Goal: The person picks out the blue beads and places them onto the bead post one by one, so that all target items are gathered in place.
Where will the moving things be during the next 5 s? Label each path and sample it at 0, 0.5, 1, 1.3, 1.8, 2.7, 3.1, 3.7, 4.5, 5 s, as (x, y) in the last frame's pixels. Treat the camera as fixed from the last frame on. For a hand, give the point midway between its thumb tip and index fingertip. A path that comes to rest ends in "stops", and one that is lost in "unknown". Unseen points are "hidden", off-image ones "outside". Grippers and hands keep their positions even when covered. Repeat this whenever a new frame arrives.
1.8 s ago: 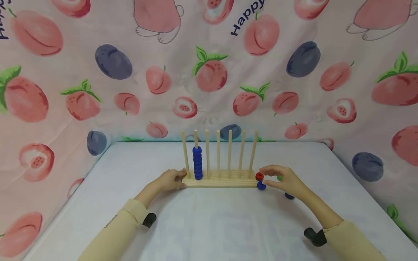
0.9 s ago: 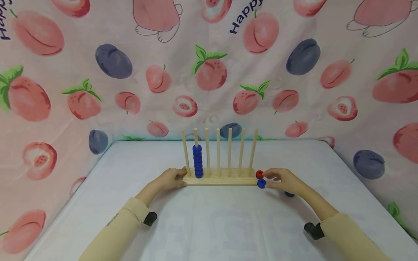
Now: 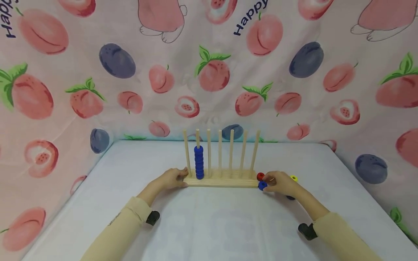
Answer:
blue wooden bead: (263, 186) (262, 185) (263, 184) (263, 185) (260, 183) (247, 182) (243, 181) (230, 183) (222, 179) (217, 172)
right hand: (264, 185) (263, 186) (264, 186) (264, 185) (260, 184) (248, 182) (244, 182) (231, 184) (223, 179) (218, 172)

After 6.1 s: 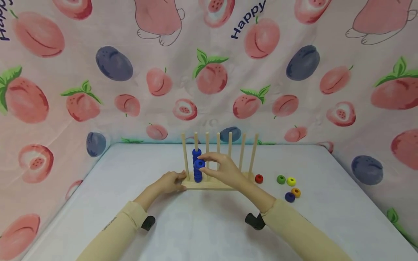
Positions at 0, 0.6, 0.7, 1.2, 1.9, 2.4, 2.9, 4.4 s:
blue wooden bead: (199, 165) (195, 154) (195, 152) (197, 142) (198, 131) (197, 130) (196, 131) (196, 146)
right hand: (200, 164) (196, 154) (196, 153) (199, 142) (199, 131) (198, 129) (197, 129) (200, 131)

